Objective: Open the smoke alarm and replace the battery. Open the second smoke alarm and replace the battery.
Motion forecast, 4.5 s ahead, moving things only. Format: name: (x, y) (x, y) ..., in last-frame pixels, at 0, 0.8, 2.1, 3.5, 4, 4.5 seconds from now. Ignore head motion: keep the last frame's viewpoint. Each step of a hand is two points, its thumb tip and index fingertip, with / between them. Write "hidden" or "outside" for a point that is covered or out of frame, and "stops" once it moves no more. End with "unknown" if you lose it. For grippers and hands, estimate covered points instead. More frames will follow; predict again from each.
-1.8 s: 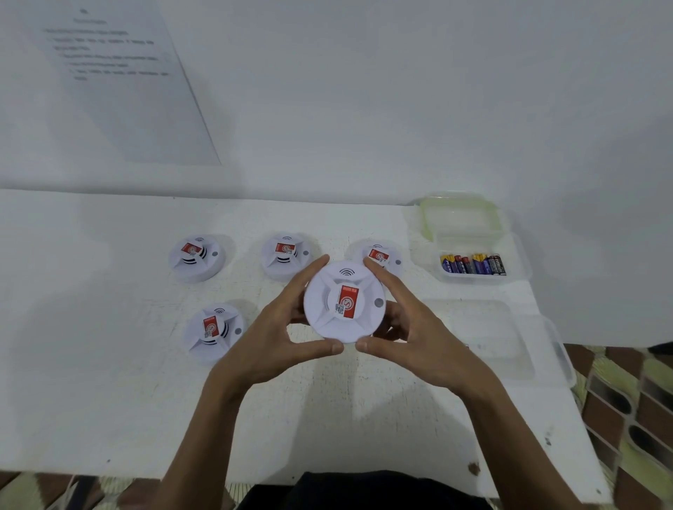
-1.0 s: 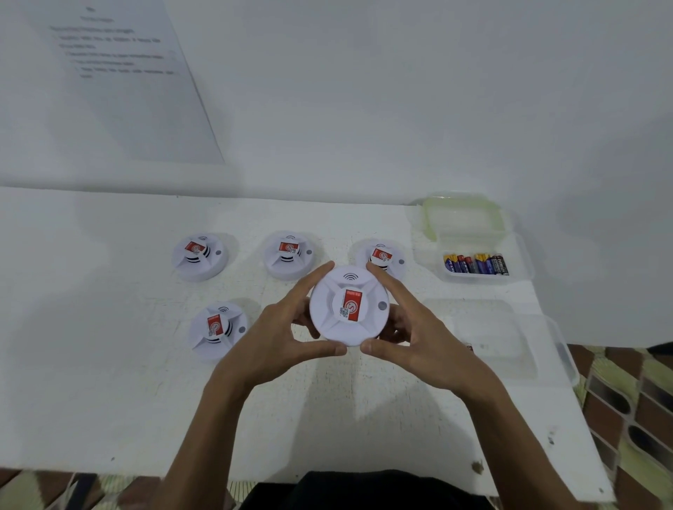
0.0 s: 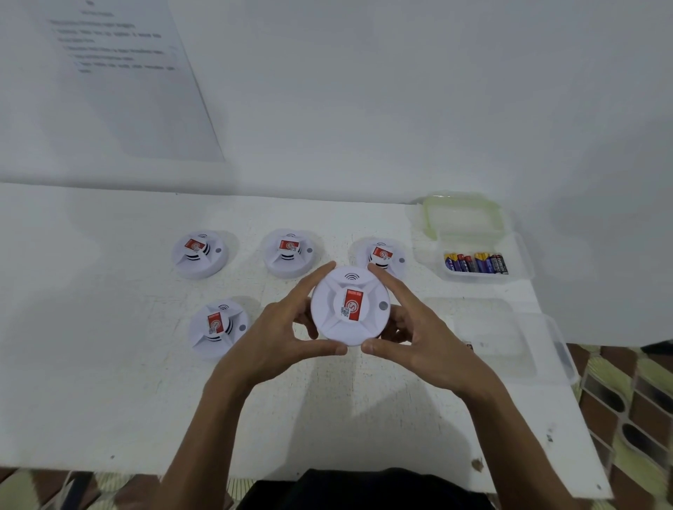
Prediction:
white round smoke alarm: (351, 305) (348, 309) (344, 338) (350, 346) stops
white round smoke alarm: (219, 328) (219, 328) (219, 328) (219, 328) (223, 330) (277, 326)
left hand: (349, 340)/(333, 265) (347, 345)/(331, 268) (344, 370)/(332, 306) (243, 350)/(224, 299) (238, 363)/(218, 301) (299, 367)/(278, 283)
right hand: (359, 343)/(370, 266) (357, 347)/(367, 268) (347, 368)/(355, 309) (263, 333)/(255, 311) (263, 339)/(251, 315) (314, 324)/(299, 307)

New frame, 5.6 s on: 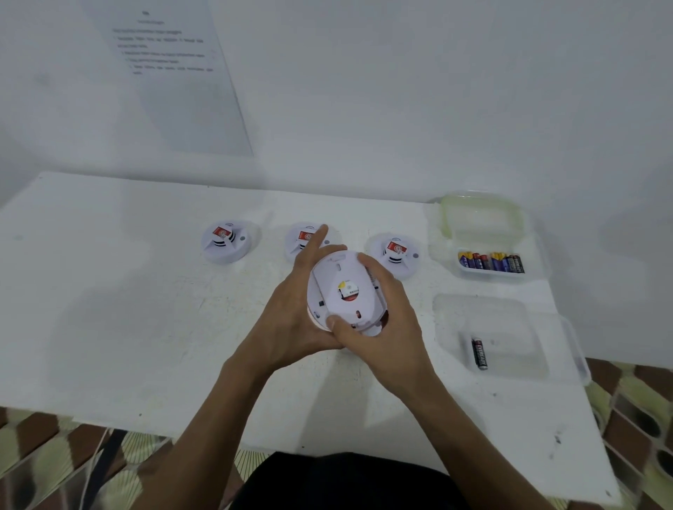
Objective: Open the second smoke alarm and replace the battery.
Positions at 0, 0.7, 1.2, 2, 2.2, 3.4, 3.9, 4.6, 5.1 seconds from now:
white round smoke alarm: (343, 292) (360, 286) (355, 285) (353, 278) (354, 279) (362, 275) (365, 281) (374, 286) (375, 286)
white mounting plate: (348, 290) (367, 285) (441, 272) (405, 314) (420, 321) stops
red AA battery: hidden hidden (366, 300) (363, 293) (364, 293) (366, 291) (393, 289) (499, 348) (498, 347)
red AA battery: hidden hidden (360, 293) (358, 287) (358, 287) (364, 282) (370, 288) (382, 294) (383, 293)
left hand: (366, 317)/(327, 239) (387, 313)/(339, 232) (375, 315)/(345, 248) (372, 308)/(347, 245) (370, 309)/(347, 244) (379, 297)/(350, 242) (383, 307)/(356, 251) (395, 316)/(369, 251) (398, 313)/(366, 251)
right hand: (326, 319)/(358, 259) (355, 298)/(377, 266) (444, 269)/(436, 261) (403, 332)/(405, 309) (397, 296)/(398, 285) (367, 290)/(386, 282) (391, 300)/(400, 294) (492, 344)/(494, 339) (499, 332)/(493, 331)

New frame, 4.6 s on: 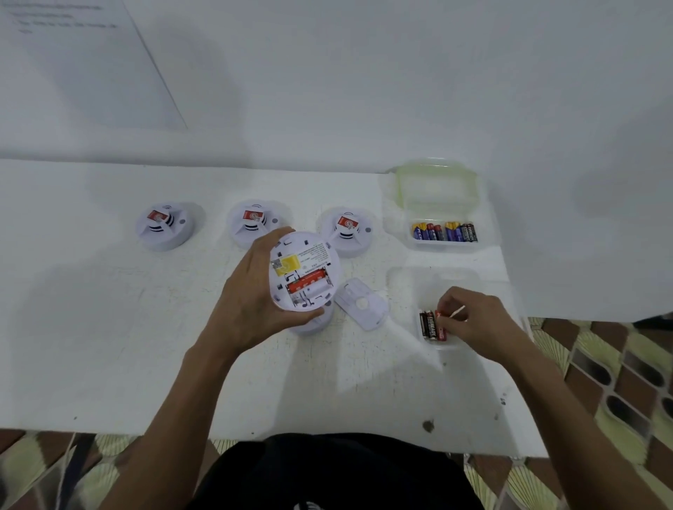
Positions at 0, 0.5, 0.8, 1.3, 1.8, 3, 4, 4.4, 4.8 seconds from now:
white round smoke alarm: (304, 271) (304, 271) (305, 275) (294, 281) stops
red AA battery: (307, 281) (307, 279) (308, 284) (307, 281) (306, 277) (443, 320) stops
blue and yellow AA battery: (424, 231) (424, 231) (424, 231) (424, 231) (424, 231) (424, 231) (419, 229) (416, 219) (346, 248)
left hand: (326, 302)/(300, 233) (327, 299)/(297, 232) (326, 313)/(295, 233) (323, 306)/(305, 231) (323, 307)/(303, 229) (316, 313)/(292, 237) (308, 317)/(285, 241) (313, 312)/(293, 238) (315, 313)/(290, 239)
right hand: (440, 320)/(441, 315) (446, 307)/(440, 307) (363, 288)/(357, 281) (310, 294)/(291, 293) (310, 284)/(309, 278) (449, 312)/(446, 308) (420, 234)/(414, 224) (416, 220)/(419, 212) (351, 250)/(354, 236)

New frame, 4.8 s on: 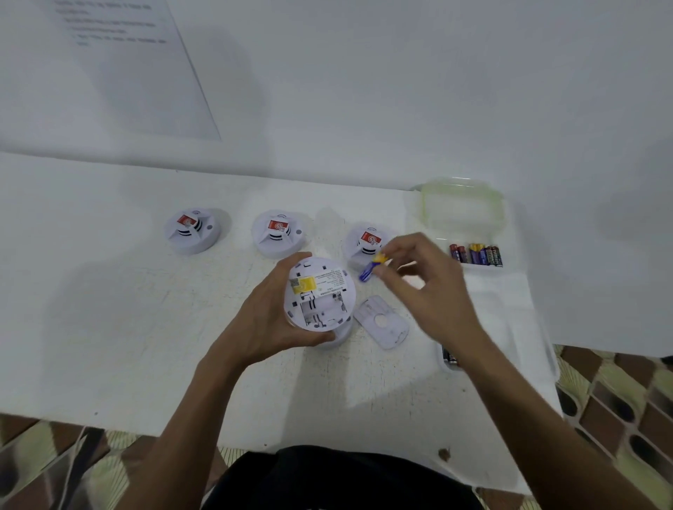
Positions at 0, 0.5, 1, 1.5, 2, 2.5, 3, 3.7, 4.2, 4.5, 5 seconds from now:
white round smoke alarm: (320, 294) (318, 296) (319, 299) (327, 300) (323, 299) (313, 284) (313, 284) (311, 274) (314, 276) (314, 275) (308, 278)
blue and yellow AA battery: (372, 267) hidden hidden hidden hidden (314, 291) (314, 290) (313, 281) (315, 283) (313, 283) (305, 287)
blue and yellow AA battery: (437, 252) (437, 252) (437, 252) (437, 252) (437, 252) (437, 252) (436, 246) (341, 277) (323, 295) (320, 294) (311, 299)
left hand: (338, 330)/(317, 254) (320, 321)/(306, 262) (326, 321)/(316, 262) (342, 319)/(334, 251) (339, 325)/(332, 251) (329, 319)/(310, 242) (329, 319)/(308, 244) (329, 304)/(305, 237) (327, 299)/(306, 244) (318, 290)/(300, 244) (325, 308)/(300, 238)
right hand: (378, 269)/(382, 256) (331, 302)/(322, 290) (333, 312)/(314, 304) (341, 319)/(321, 310) (344, 311)/(320, 305) (446, 230)/(435, 228) (437, 254)/(437, 246) (342, 283)/(352, 272) (338, 294)/(346, 282) (336, 294)/(340, 283) (354, 289)/(359, 269)

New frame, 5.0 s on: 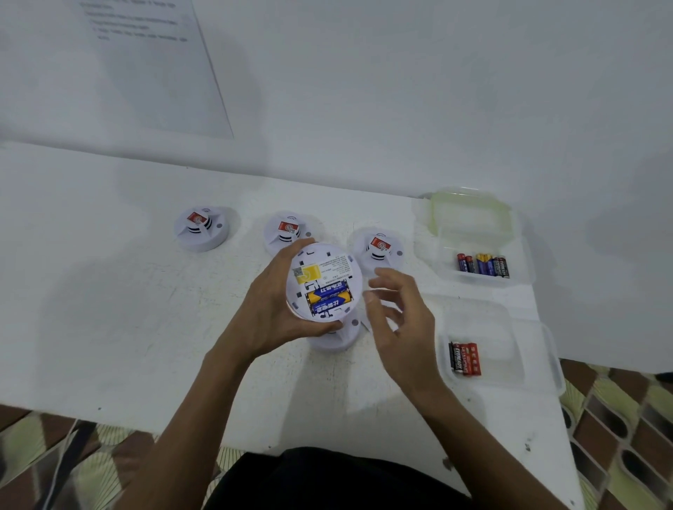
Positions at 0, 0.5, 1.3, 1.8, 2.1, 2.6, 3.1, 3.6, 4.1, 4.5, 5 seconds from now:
white round smoke alarm: (324, 282) (318, 282) (319, 286) (325, 289) (324, 288) (324, 287) (329, 284) (339, 269) (338, 266) (341, 271) (342, 277)
white mounting plate: hidden (379, 317) (394, 283) (335, 280) (331, 285) (327, 285) (333, 283) hidden hidden hidden hidden
left hand: (342, 312)/(317, 242) (336, 310)/(310, 242) (336, 319)/(311, 245) (329, 310)/(323, 242) (325, 306)/(312, 240) (319, 308)/(297, 254) (337, 299)/(311, 242) (357, 303)/(332, 226) (346, 293)/(330, 223) (340, 289)/(330, 233) (329, 302)/(326, 242)
right hand: (367, 294)/(373, 274) (372, 322)/(394, 307) (383, 271)/(387, 271) (311, 295)/(332, 272) (313, 300)/(327, 274) (308, 298)/(324, 272) (313, 292)/(335, 265) (342, 269)/(346, 240) (379, 260)/(367, 224) (377, 270)/(365, 233) (374, 275)/(367, 241)

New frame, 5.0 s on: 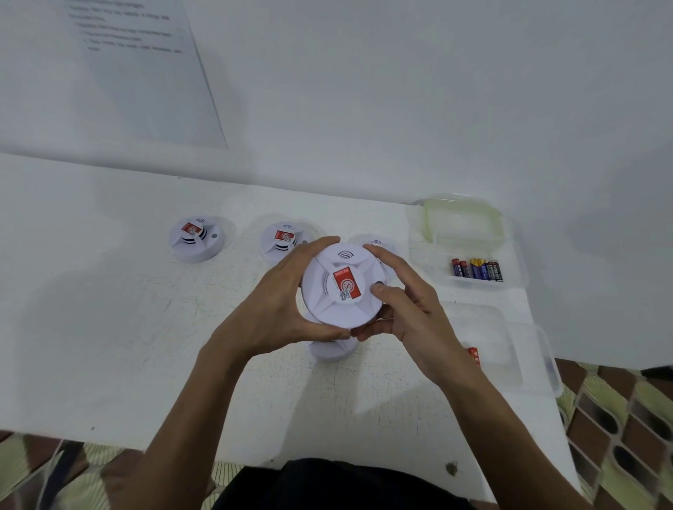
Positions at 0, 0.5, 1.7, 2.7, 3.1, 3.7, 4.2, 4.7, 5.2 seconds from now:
white round smoke alarm: (343, 286) (344, 287) (350, 290) (347, 291) (345, 293) (344, 293) (339, 295) (329, 298) (246, 302)
left hand: (330, 312)/(326, 251) (343, 305)/(339, 242) (352, 325)/(341, 246) (352, 329)/(341, 249) (348, 330)/(337, 249) (347, 331)/(337, 250) (344, 334)/(332, 251) (333, 339)/(322, 253) (247, 341)/(244, 265)
right hand: (376, 284)/(368, 250) (376, 285)/(369, 250) (359, 324)/(372, 252) (356, 327)/(370, 253) (354, 329)/(368, 254) (352, 328)/(367, 254) (348, 329)/(363, 256) (332, 342)/(353, 262) (249, 338)/(269, 276)

